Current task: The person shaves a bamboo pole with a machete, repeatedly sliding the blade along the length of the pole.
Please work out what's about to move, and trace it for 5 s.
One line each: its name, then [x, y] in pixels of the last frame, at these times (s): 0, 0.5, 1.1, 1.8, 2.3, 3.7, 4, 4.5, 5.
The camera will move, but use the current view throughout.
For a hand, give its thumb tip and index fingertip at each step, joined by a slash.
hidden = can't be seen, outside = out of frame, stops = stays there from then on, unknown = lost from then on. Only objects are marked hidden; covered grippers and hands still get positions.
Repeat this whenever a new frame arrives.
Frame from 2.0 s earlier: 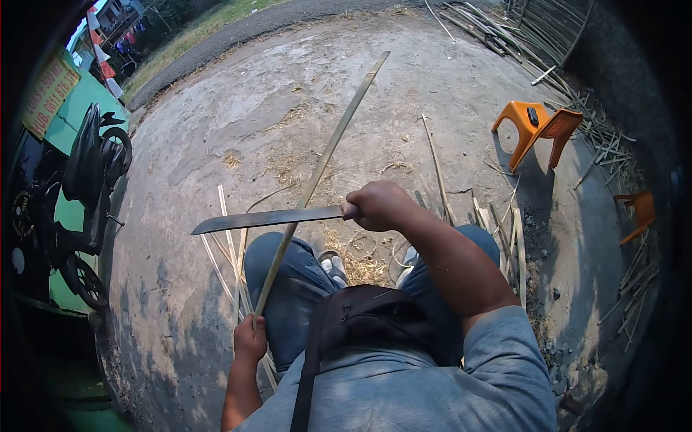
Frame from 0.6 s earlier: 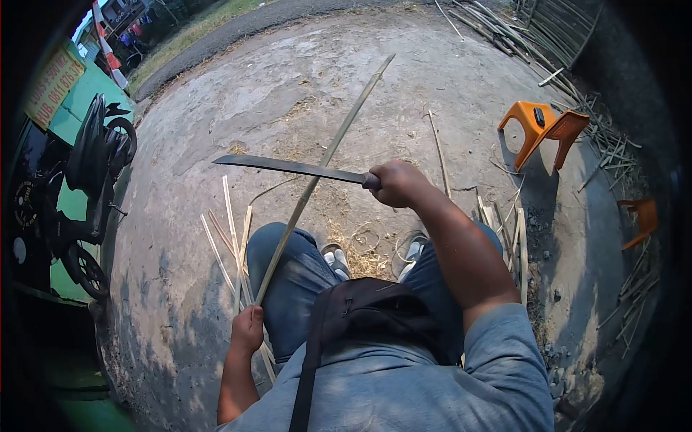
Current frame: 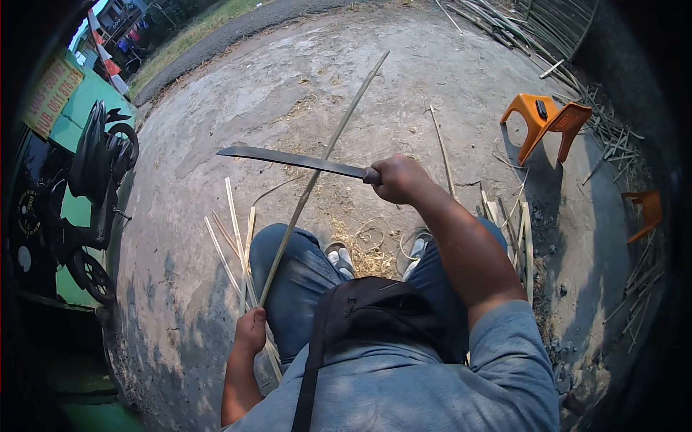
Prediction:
machete: [305, 162] [301, 162] [292, 181] [296, 170] [291, 201] [288, 188] [300, 154] [309, 131] [287, 208]
right hand: [379, 185]/[375, 181] [375, 182]/[374, 181] [371, 192]/[370, 189] [376, 189]/[374, 184] [367, 203]/[370, 197] [366, 195]/[366, 192] [376, 189]/[372, 185] [376, 174]/[374, 171] [371, 196]/[368, 193]

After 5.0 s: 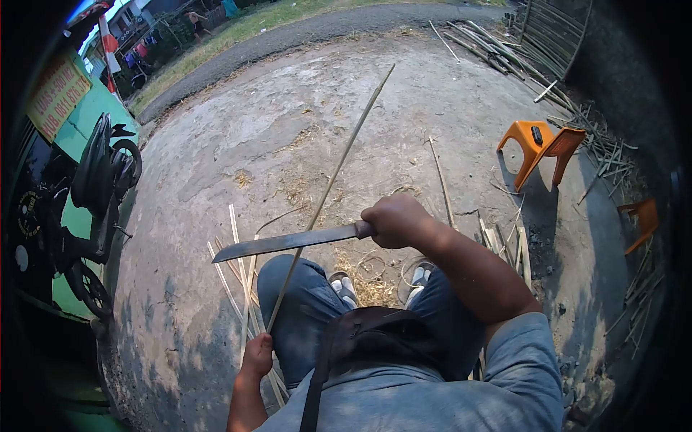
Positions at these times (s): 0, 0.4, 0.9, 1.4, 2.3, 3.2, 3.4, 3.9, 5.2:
machete: [298, 240] [314, 183] [330, 148] [302, 217] [341, 137] [306, 231] [304, 224] [307, 233] [313, 206]
long bamboo strip: [322, 201] [325, 203] [323, 204] [324, 199] [328, 203] [326, 224] [328, 218] [335, 224] [321, 220]
left hand: [268, 336]/[270, 349] [267, 337]/[269, 349] [268, 338]/[268, 349] [275, 334]/[271, 344] [271, 335]/[267, 345] [268, 359]/[271, 373] stops
right hand: [378, 229]/[375, 226] [387, 212]/[383, 209] [389, 196]/[386, 193] [379, 220]/[377, 217] [397, 187]/[397, 185] [383, 229]/[379, 225] [382, 220]/[379, 216] [382, 227]/[380, 224] [386, 214]/[384, 210]

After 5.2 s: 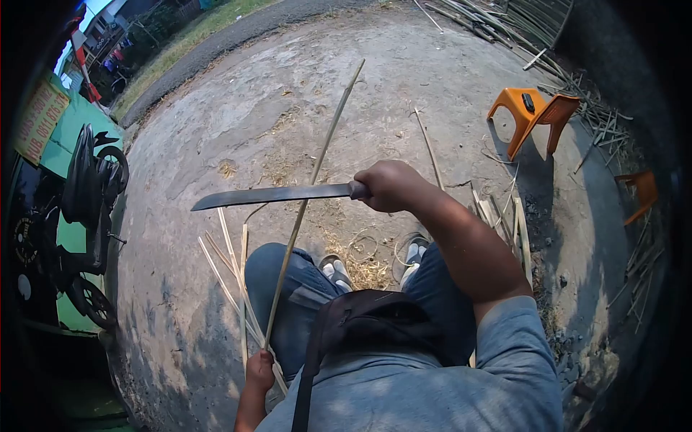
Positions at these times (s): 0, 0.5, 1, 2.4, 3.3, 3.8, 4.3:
machete: [288, 193] [324, 113] [286, 181] [292, 156] [296, 150] [316, 109] [281, 228]
right hand: [367, 195]/[365, 190] [381, 165]/[379, 161] [370, 186]/[366, 183] [369, 177]/[367, 175] [373, 179]/[368, 177] [378, 158]/[376, 158] [357, 201]/[354, 200]

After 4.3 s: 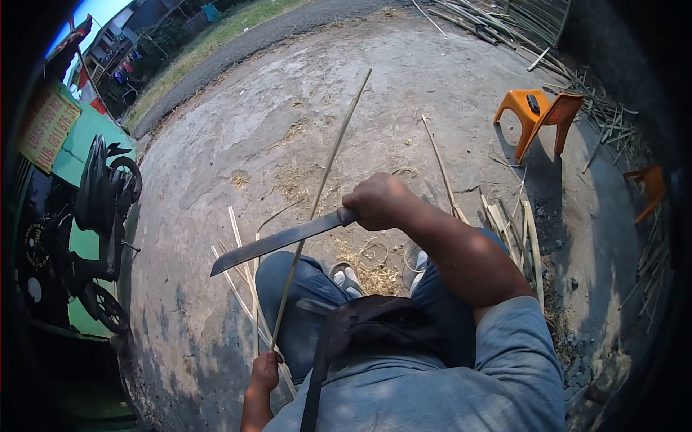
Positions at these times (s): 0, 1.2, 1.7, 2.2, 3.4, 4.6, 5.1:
machete: [290, 235] [310, 140] [304, 151] [285, 241] [309, 152] [293, 210] [312, 158]
right hand: [363, 209]/[360, 208] [377, 183]/[375, 179] [378, 181]/[374, 178] [362, 218]/[357, 216] [375, 186]/[376, 179] [368, 211]/[365, 206] [379, 189]/[378, 183]

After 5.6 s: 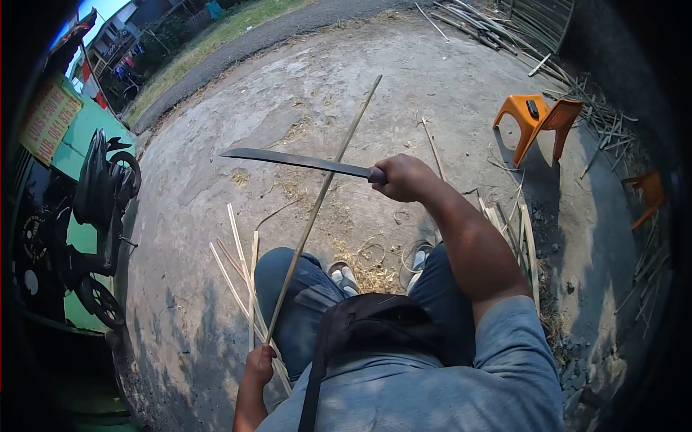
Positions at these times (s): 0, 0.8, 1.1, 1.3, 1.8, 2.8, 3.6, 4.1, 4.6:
machete: [309, 162] [303, 183] [307, 172] [298, 199] [304, 181] [292, 229] [298, 233] [308, 187] [323, 146]
right hand: [378, 187]/[377, 182] [376, 194]/[373, 192] [375, 190]/[373, 188] [370, 202]/[366, 200] [376, 194]/[372, 190] [367, 216]/[362, 215] [367, 212]/[363, 212] [381, 188]/[381, 186] [388, 170]/[390, 170]

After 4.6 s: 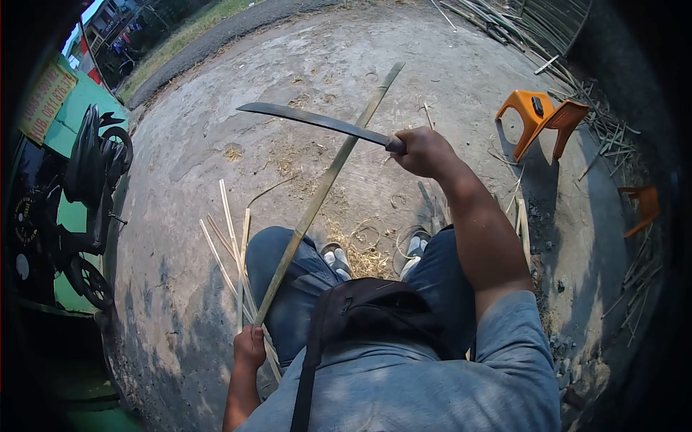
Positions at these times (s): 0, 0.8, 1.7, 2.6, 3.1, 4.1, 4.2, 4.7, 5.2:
machete: [327, 122] [308, 159] [298, 200] [317, 132] [293, 202] [325, 114] [328, 116] [318, 126] [294, 189]
right hand: [394, 151]/[395, 151] [385, 172]/[384, 167] [377, 187]/[375, 182] [384, 167]/[384, 159] [371, 194]/[371, 187] [386, 162]/[388, 155] [387, 164]/[388, 157] [381, 166]/[382, 160] [372, 190]/[371, 183]

